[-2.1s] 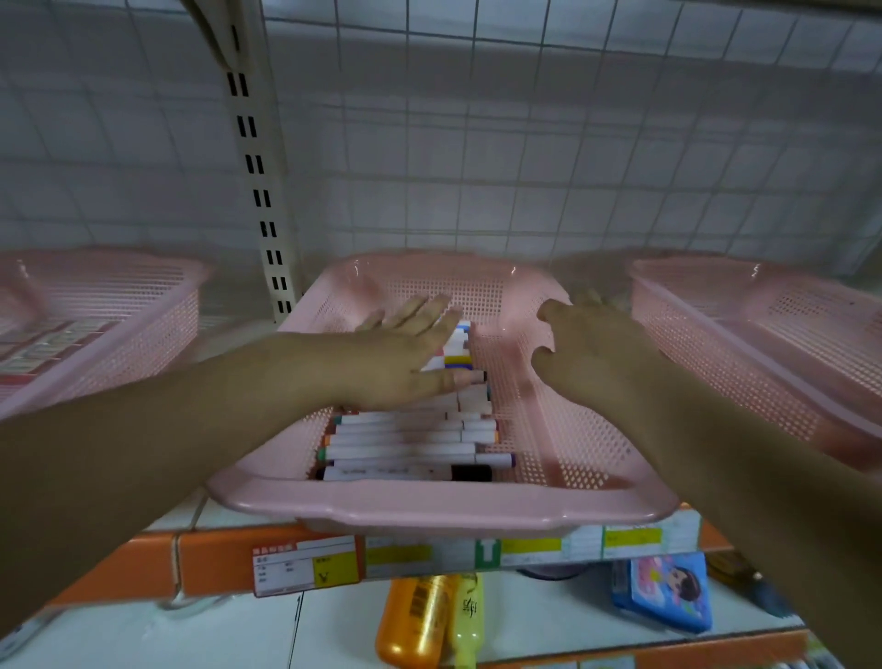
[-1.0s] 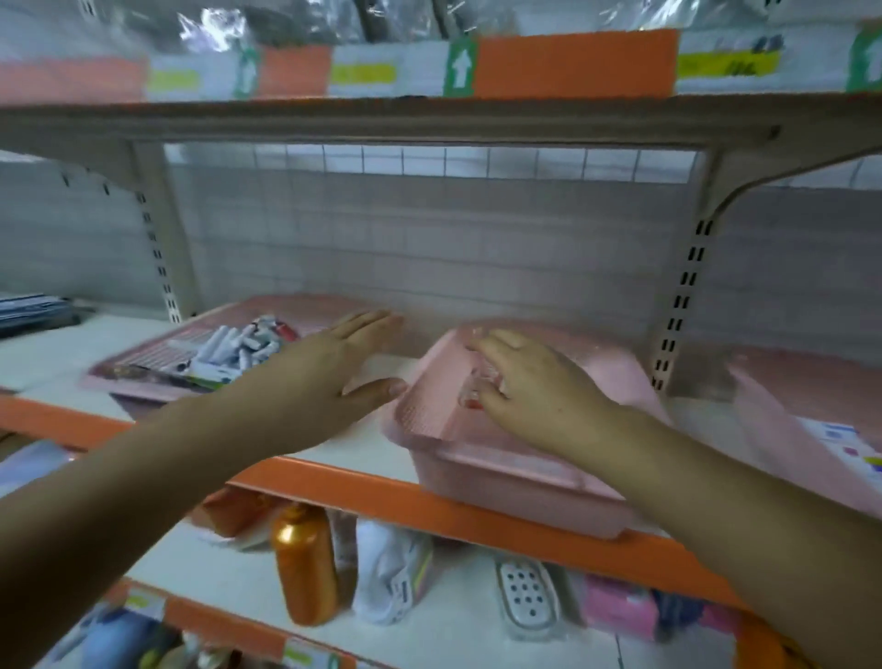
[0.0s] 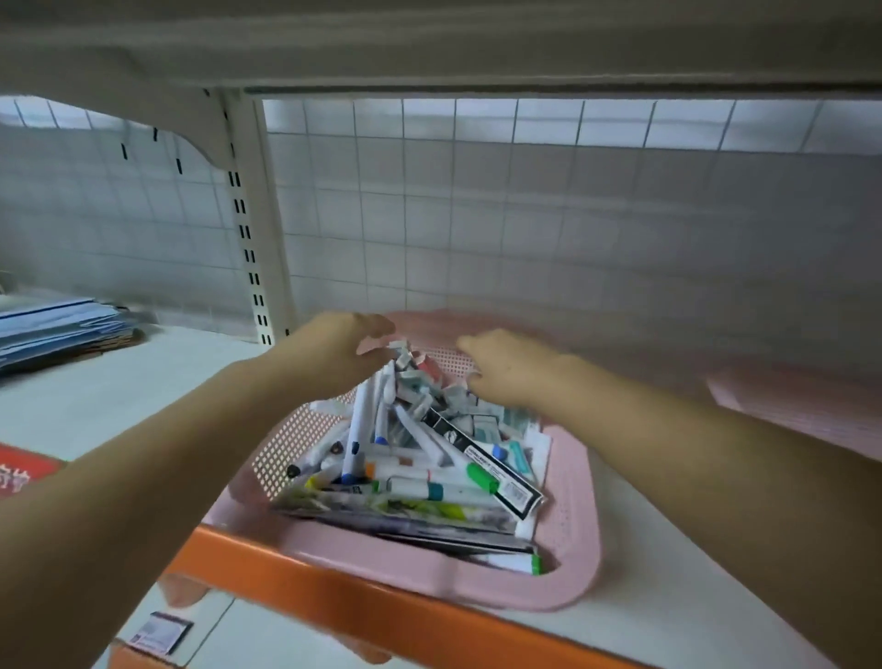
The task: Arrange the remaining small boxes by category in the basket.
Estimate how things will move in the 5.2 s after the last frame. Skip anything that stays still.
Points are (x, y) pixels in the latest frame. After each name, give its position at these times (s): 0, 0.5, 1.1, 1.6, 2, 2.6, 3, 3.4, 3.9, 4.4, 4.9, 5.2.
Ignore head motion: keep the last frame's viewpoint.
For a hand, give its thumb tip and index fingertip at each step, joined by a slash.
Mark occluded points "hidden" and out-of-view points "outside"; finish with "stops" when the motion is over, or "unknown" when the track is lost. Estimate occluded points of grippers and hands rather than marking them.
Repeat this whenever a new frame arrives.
red and white eraser: (429, 367) (429, 367) (429, 367) (440, 374) (450, 376) (460, 319) (471, 335) (584, 351) outside (823, 532) (810, 533) (814, 534)
red and white eraser: hidden hidden hidden hidden hidden (427, 316) (419, 322) (521, 334) (832, 411) (813, 443) stops
left hand: (391, 342)/(397, 316) (395, 349)/(423, 339) (418, 348)/(421, 350) (417, 355)/(418, 359) (422, 359)/(415, 363) (425, 318)/(433, 306) (418, 327)/(431, 305) (506, 342)/(526, 319) (802, 417)/(784, 388) (773, 447)/(783, 423) stops
right hand: (474, 371)/(460, 354) (446, 378)/(427, 356) (459, 363)/(465, 356) (447, 380)/(463, 378) (458, 393)/(472, 377) (490, 337)/(475, 317) (486, 363)/(494, 330) (586, 375)/(601, 341) outside (810, 543)/(798, 514) (821, 527)/(793, 513) (797, 530)/(812, 526)

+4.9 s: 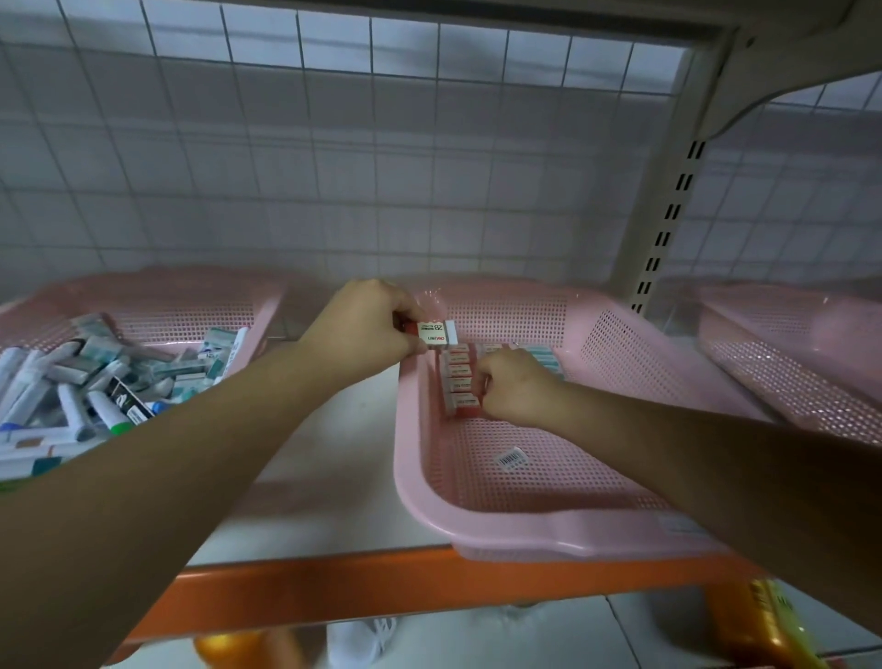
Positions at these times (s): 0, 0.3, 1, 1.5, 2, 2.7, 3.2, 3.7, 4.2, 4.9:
red and white eraser: (433, 332) (435, 334) (509, 289) (514, 408) (507, 406) (514, 403) stops
left hand: (421, 339)/(428, 317) (423, 338)/(430, 318) (502, 309)/(482, 282) (461, 403)/(462, 374) (466, 410)/(465, 376) (480, 330)/(478, 303) (169, 255)/(195, 210) (8, 367)/(53, 314) (106, 321)/(127, 334) (78, 322)/(80, 312)
right hand: (481, 397)/(467, 393) (467, 405)/(471, 398) (493, 294)/(499, 287) (528, 419)/(516, 405) (520, 423)/(512, 390) (512, 331)/(503, 320) (296, 266)/(285, 230) (158, 356)/(150, 341) (191, 369)/(164, 365) (152, 319)/(160, 293)

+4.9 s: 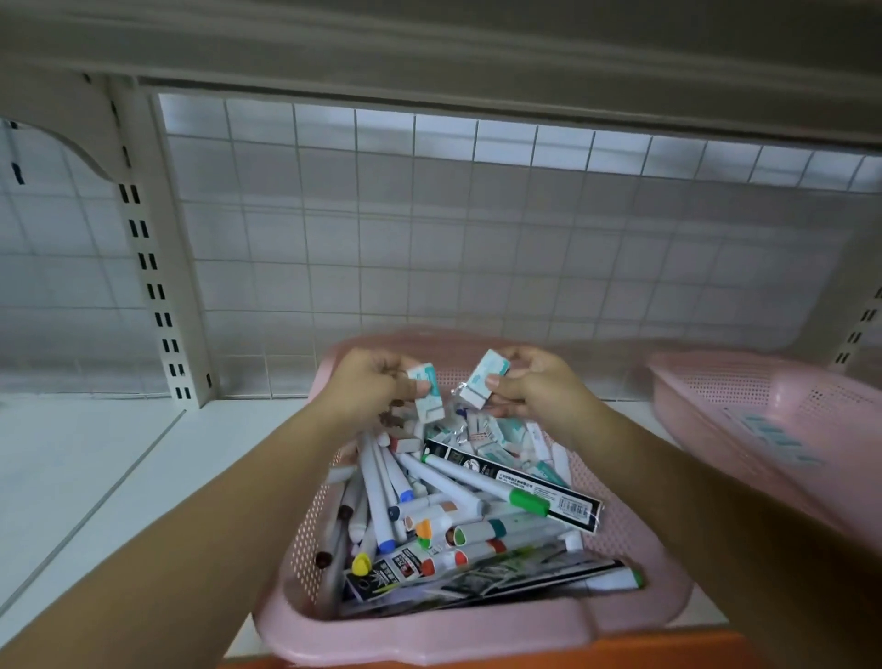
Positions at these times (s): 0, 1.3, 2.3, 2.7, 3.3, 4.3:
teal and white eraser: (484, 378) outside (831, 472) (838, 474) (874, 476) (874, 476)
teal and white eraser: (426, 392) (795, 363) (790, 420) (802, 417) (828, 407) (845, 452)
left hand: (426, 387)/(430, 379) (789, 359)/(795, 348) (792, 426)/(795, 419) (798, 409)/(797, 405) (815, 405)/(817, 399) (803, 444)/(788, 439)
right hand: (483, 386)/(485, 362) (879, 392)/(869, 363) (843, 483)/(814, 457) (830, 450)/(800, 439) (823, 413)/(829, 412) (838, 461)/(852, 448)

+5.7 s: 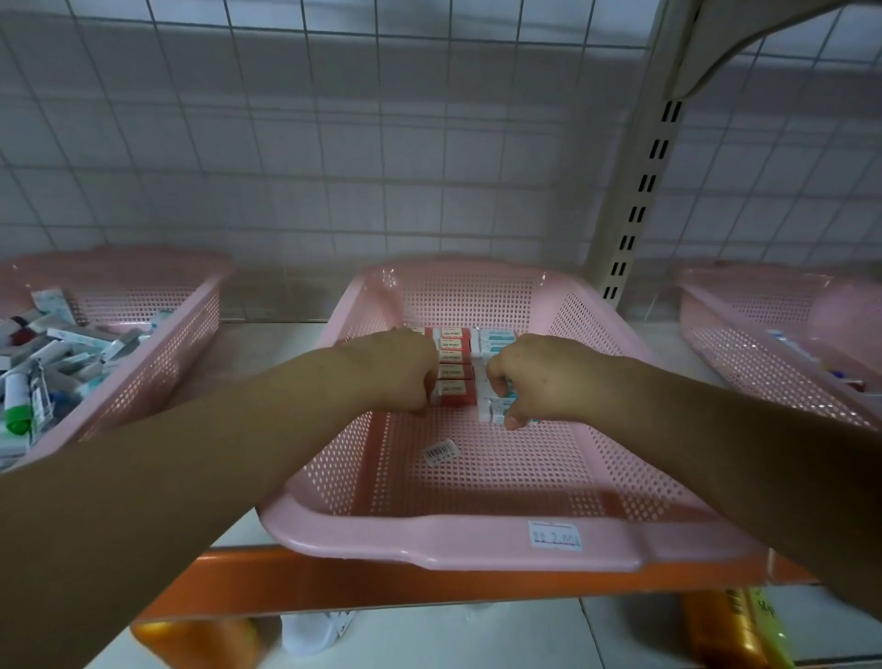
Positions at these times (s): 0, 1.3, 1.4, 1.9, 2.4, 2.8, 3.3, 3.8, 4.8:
teal and white eraser: hidden hidden hidden hidden hidden (48, 353) (2, 271) (164, 230) (512, 414)
teal and white eraser: hidden hidden hidden hidden (65, 341) (31, 296) outside (117, 236) (446, 314)
left hand: (425, 399)/(432, 391) outside outside (57, 313)/(95, 311) (60, 337)/(83, 331) (37, 297)/(55, 288) outside (126, 242)/(133, 224) (427, 305)/(432, 299)
right hand: (501, 419)/(493, 388) (72, 332)/(69, 318) (93, 329)/(97, 324) (126, 354)/(136, 326) (132, 354)/(136, 330) (118, 365)/(115, 358) (74, 297)/(66, 285) (221, 222)/(185, 228) (506, 425)/(497, 408)

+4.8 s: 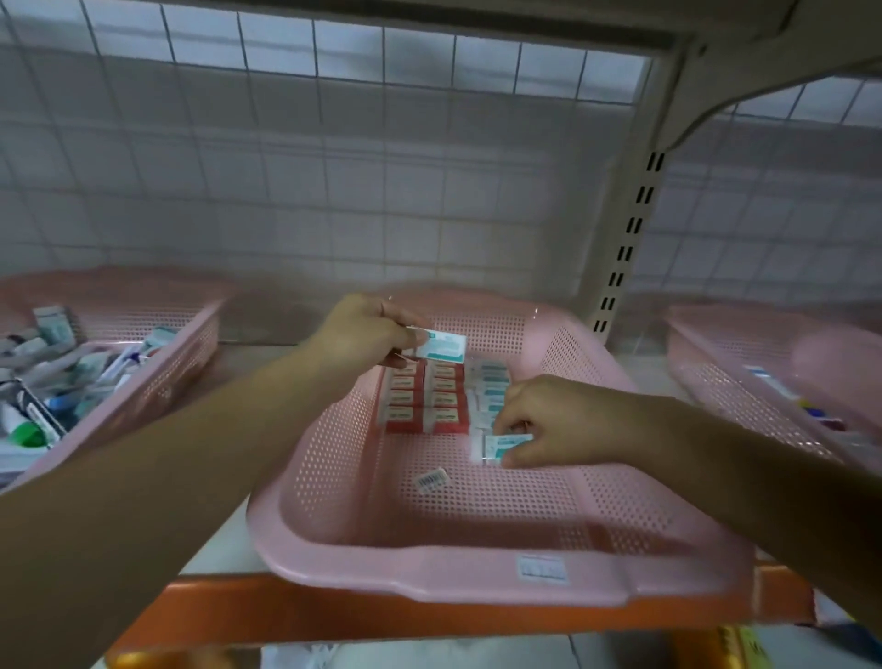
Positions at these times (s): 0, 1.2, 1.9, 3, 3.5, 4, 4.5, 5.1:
teal and white eraser: (502, 447) (505, 474) stops
teal and white eraser: (440, 346) (479, 353) (501, 428) (507, 491) stops
left hand: (422, 336)/(427, 330) (464, 370)/(482, 292) (442, 426)/(469, 404) (449, 369)/(460, 340) (21, 319)/(60, 318) outside outside outside
right hand: (496, 457)/(487, 439) (495, 356)/(486, 354) (498, 439)/(494, 424) (485, 408)/(470, 386) (211, 330)/(193, 302) (0, 365)/outside outside (26, 369)/(32, 360)

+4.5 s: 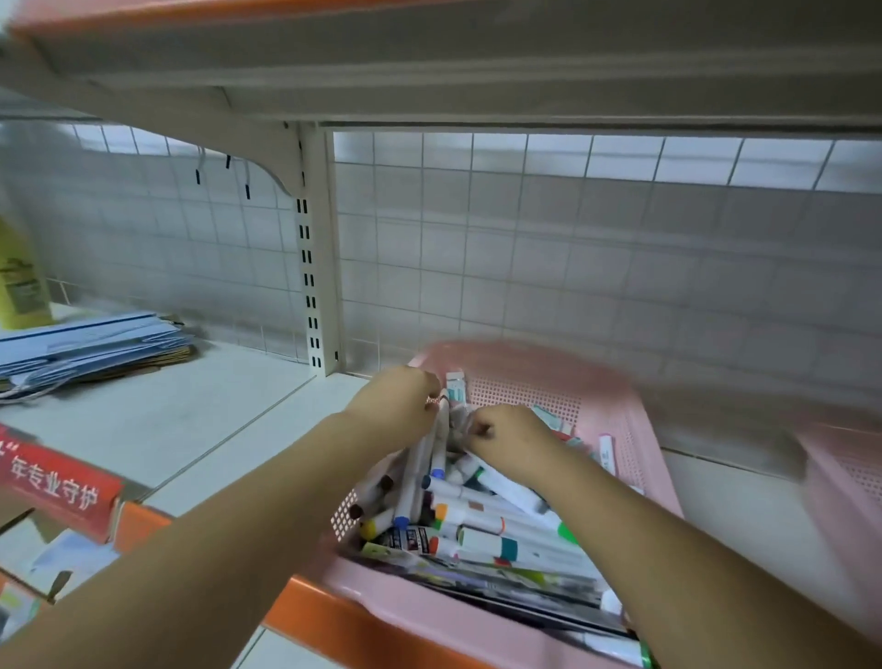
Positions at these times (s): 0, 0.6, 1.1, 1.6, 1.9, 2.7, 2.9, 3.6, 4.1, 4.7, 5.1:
red and white eraser: hidden hidden hidden hidden hidden (557, 364) (649, 371) outside outside outside outside
red and white eraser: hidden hidden hidden hidden hidden (520, 356) (596, 356) outside outside outside outside
left hand: (426, 394)/(422, 409) (437, 415)/(448, 416) (483, 394)/(457, 413) (472, 407)/(456, 405) (472, 410)/(458, 409) (521, 374)/(525, 371) (594, 373)/(596, 365) outside outside outside outside
right hand: (463, 433)/(467, 447) (478, 435)/(476, 426) (495, 437)/(497, 422) (515, 430)/(519, 422) (517, 432)/(521, 422) (559, 363)/(552, 356) (634, 375)/(627, 358) outside outside outside outside

